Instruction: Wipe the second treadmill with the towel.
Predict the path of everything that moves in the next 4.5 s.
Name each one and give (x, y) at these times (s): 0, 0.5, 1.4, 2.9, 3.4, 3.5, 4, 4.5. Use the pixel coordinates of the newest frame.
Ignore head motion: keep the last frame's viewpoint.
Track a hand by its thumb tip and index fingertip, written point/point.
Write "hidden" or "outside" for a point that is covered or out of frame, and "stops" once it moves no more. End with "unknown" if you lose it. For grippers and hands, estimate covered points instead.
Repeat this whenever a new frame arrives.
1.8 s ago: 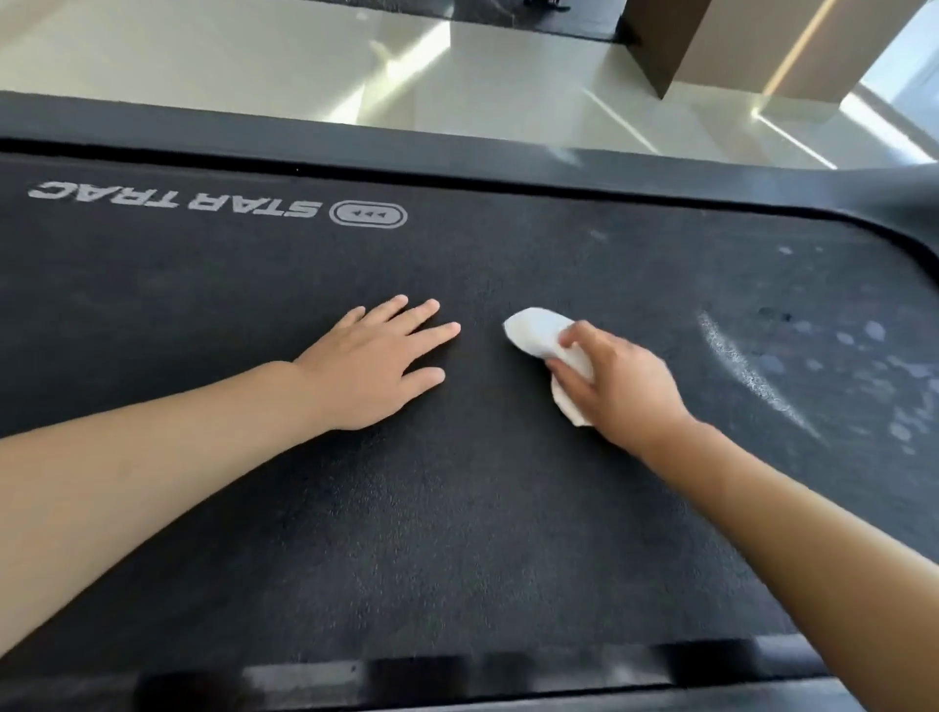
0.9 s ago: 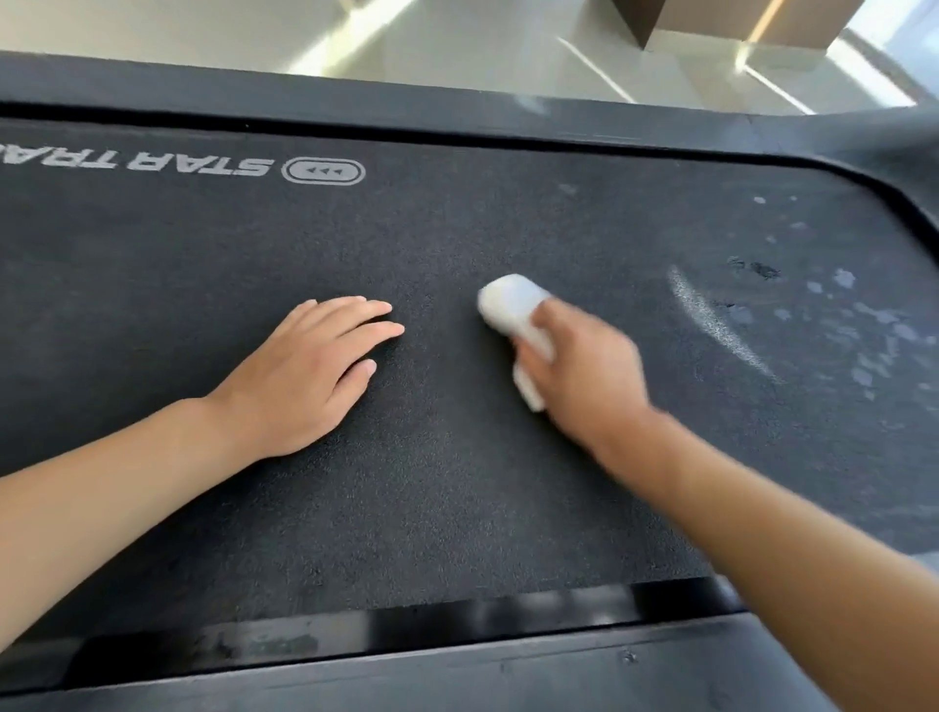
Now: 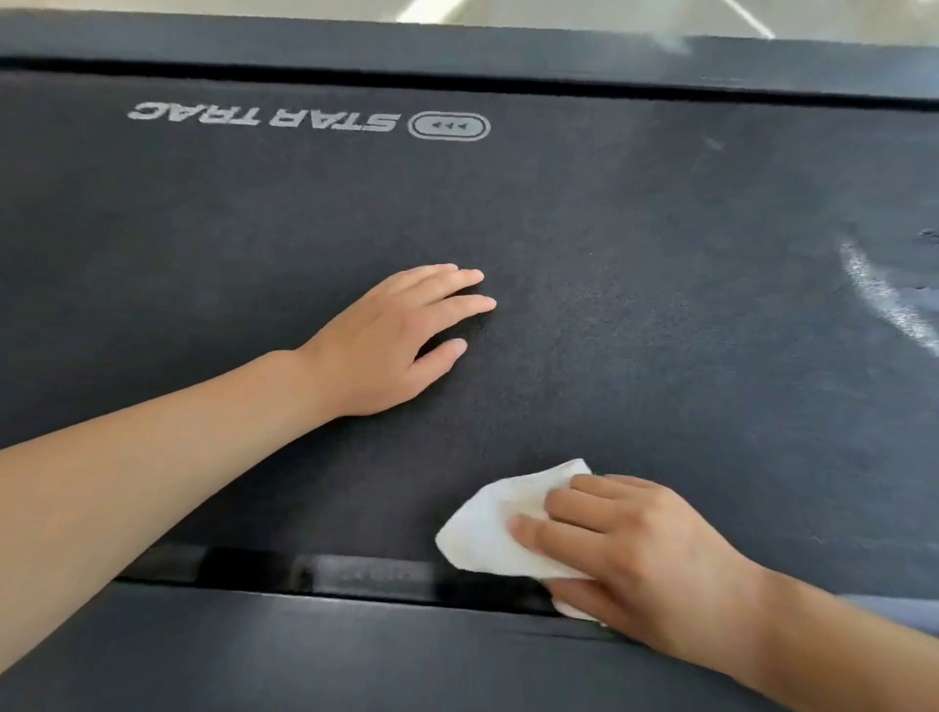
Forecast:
white towel: (512, 527) (252, 544) (580, 424) (576, 132) (692, 109) (584, 142) (703, 224) (756, 279)
left hand: (456, 342)/(482, 304) (375, 343)/(413, 313) (550, 319)/(560, 285) (609, 263)/(617, 231) (607, 263)/(615, 230) (607, 261)/(613, 230) (596, 259)/(603, 232) (591, 264)/(598, 242)
right hand: (534, 566)/(519, 530) (282, 573)/(291, 547) (593, 443)/(587, 424) (584, 153)/(590, 151) (699, 133)/(702, 137) (599, 161)/(606, 165) (705, 247)/(731, 262) (752, 290)/(779, 300)

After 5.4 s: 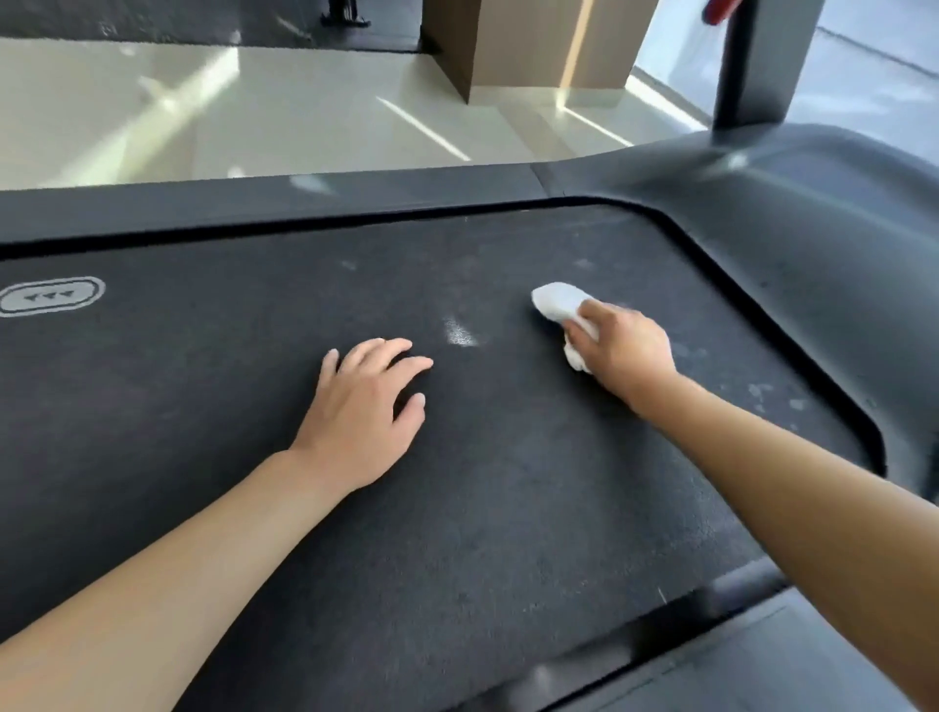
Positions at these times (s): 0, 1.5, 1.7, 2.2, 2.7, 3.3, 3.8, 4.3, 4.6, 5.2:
white towel: (566, 313) (700, 390) (525, 513) (767, 368) (640, 415) (512, 367) (450, 294) (571, 226) (396, 302) (374, 251)
left hand: (413, 393)/(420, 365) (502, 411)/(512, 387) (504, 414)/(513, 387) (515, 419)/(520, 392) (516, 421)/(522, 393) (450, 364)/(454, 342) (401, 357)/(403, 329) (392, 356)/(392, 330) (391, 355)/(391, 336) (389, 357)/(389, 340)
right hand: (571, 321)/(592, 334) (695, 402)/(724, 420) (530, 545)/(554, 540) (771, 379)/(783, 403) (649, 434)/(665, 440) (520, 386)/(535, 388) (455, 308)/(470, 314) (568, 244)/(582, 247) (405, 323)/(423, 324) (383, 264)/(395, 268)

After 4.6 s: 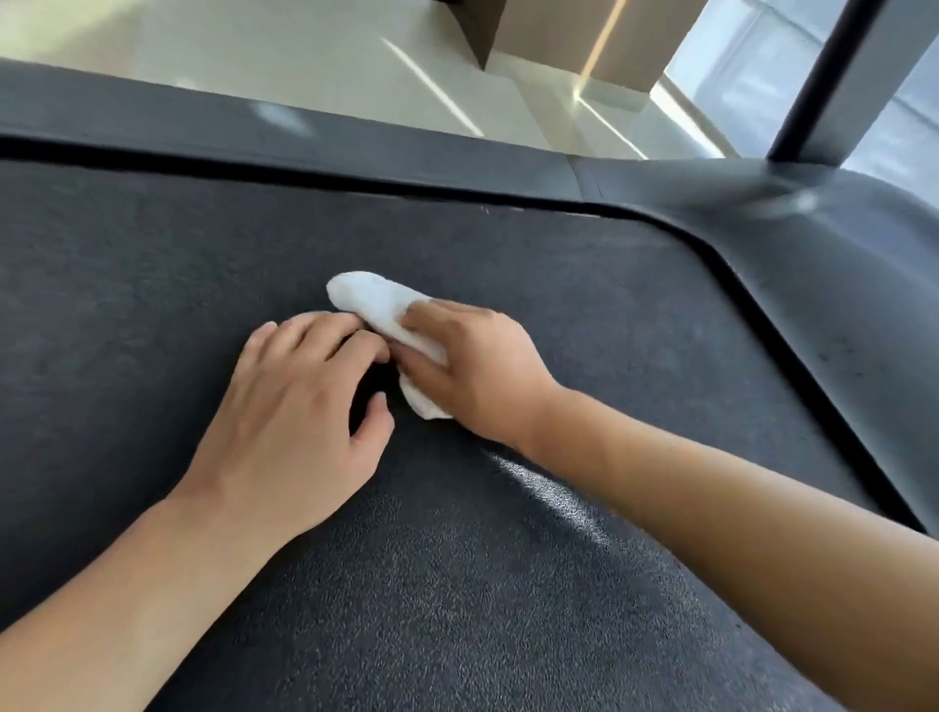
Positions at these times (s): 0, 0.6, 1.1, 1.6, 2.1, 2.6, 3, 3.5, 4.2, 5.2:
white towel: (392, 319) (368, 235) (724, 322) (602, 429) (412, 295) (607, 345) (252, 478) (561, 634) (693, 412) outside
left hand: (376, 400)/(377, 364) (374, 404)/(375, 373) (517, 486)/(517, 446) (484, 480)/(497, 445) (447, 469)/(470, 455) (194, 566)/(252, 482) (137, 554)/(172, 497) (470, 580)/(488, 499) (541, 536)/(541, 483) outside
right hand: (401, 351)/(425, 354) (378, 257)/(393, 264) (718, 332)/(731, 358) (620, 452)/(634, 449) (424, 316)/(452, 330) (590, 377)/(613, 384) (258, 522)/(299, 504) (571, 673)/(597, 693) (701, 439)/(724, 458) outside

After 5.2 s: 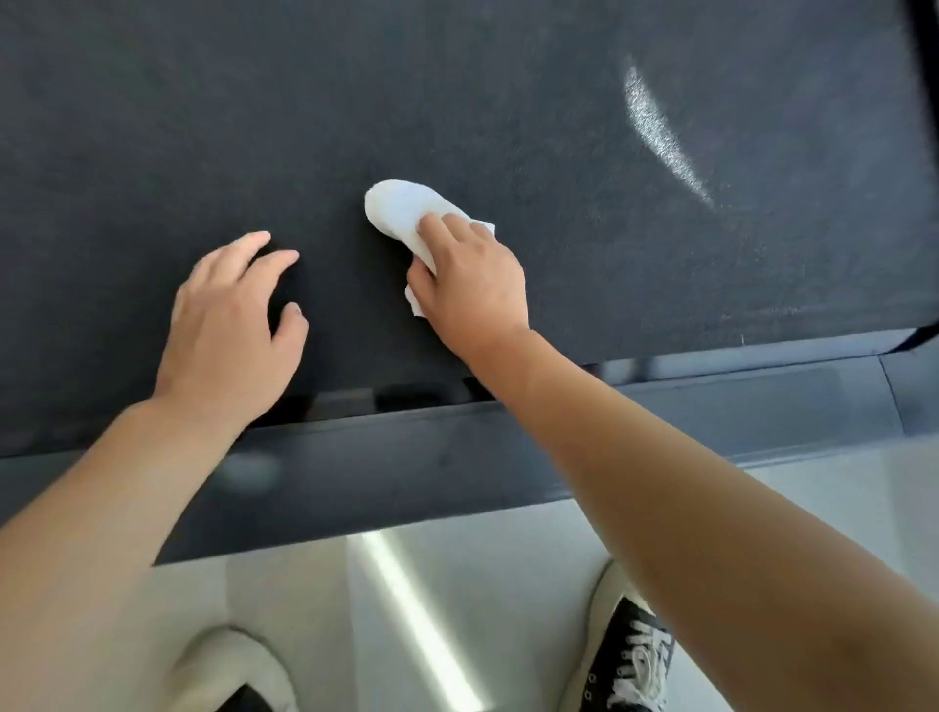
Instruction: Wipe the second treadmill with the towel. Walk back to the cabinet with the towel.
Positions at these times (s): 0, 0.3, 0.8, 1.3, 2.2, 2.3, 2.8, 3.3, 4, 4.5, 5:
white towel: (415, 225) (300, 269) outside hidden hidden hidden hidden hidden hidden hidden hidden
left hand: (288, 308)/(287, 258) (137, 386)/(133, 326) outside unknown
right hand: (434, 263)/(442, 256) (327, 300)/(337, 294) outside unknown

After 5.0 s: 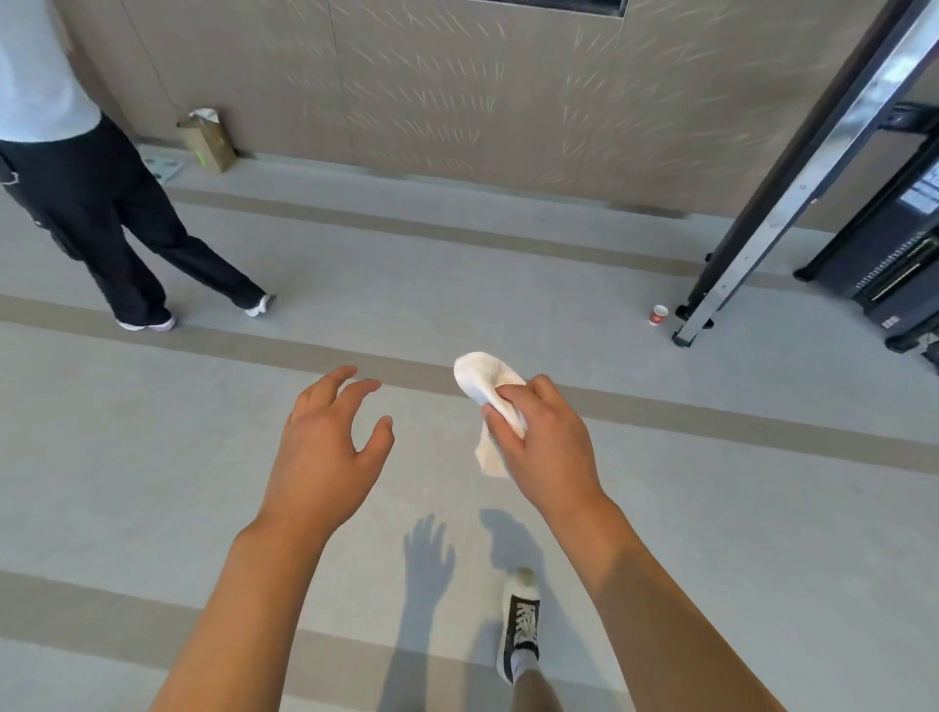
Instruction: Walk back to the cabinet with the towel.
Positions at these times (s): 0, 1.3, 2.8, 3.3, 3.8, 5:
white towel: (490, 396) (445, 150) (312, 30) (212, 9) outside outside
left hand: (382, 419)/(374, 385) (377, 169)/(366, 157) (266, 36)/(246, 23) (167, 25)/(144, 8) (159, 9)/outside outside
right hand: (494, 406)/(495, 404) (449, 154)/(453, 155) (315, 32)/(318, 32) (215, 11)/(219, 12) (204, 0)/(208, 0) outside

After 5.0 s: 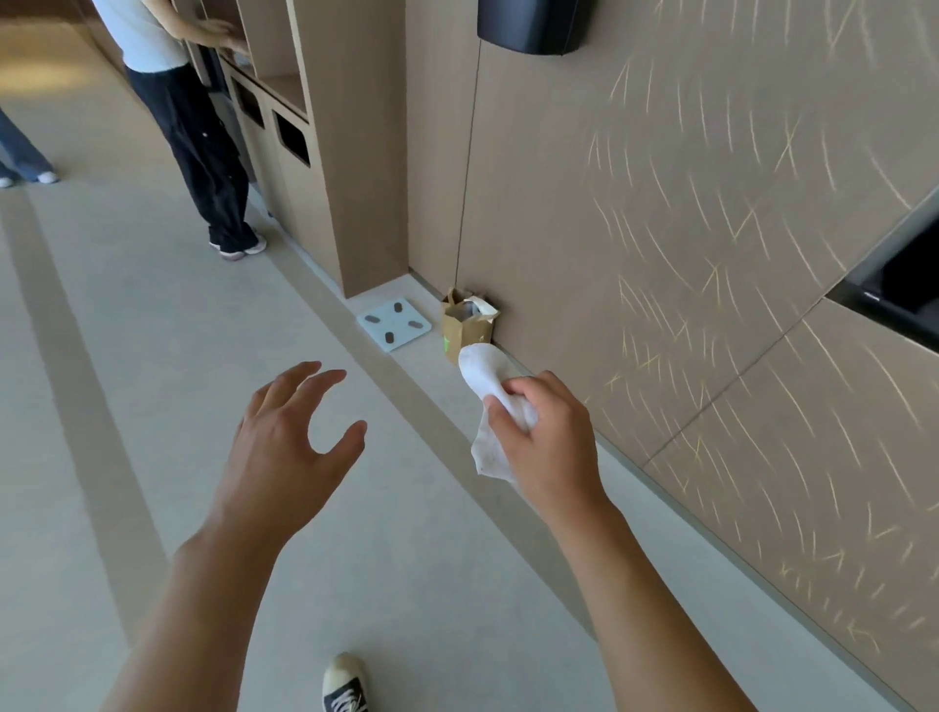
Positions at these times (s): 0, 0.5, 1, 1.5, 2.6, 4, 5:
white towel: (494, 395) (350, 263) (333, 190) (304, 124) (234, 76) (250, 50) (292, 68)
left hand: (359, 425)/(339, 372) (241, 279)/(228, 240) (249, 200)/(237, 172) (243, 139)/(232, 118) (179, 69)/(176, 61) (219, 30)/(226, 29) (260, 50)/(266, 53)
right hand: (494, 399)/(505, 400) (349, 266)/(360, 266) (333, 191)/(340, 194) (304, 124)/(312, 129) (233, 76)/(242, 81) (249, 48)/(255, 52) (291, 66)/(296, 71)

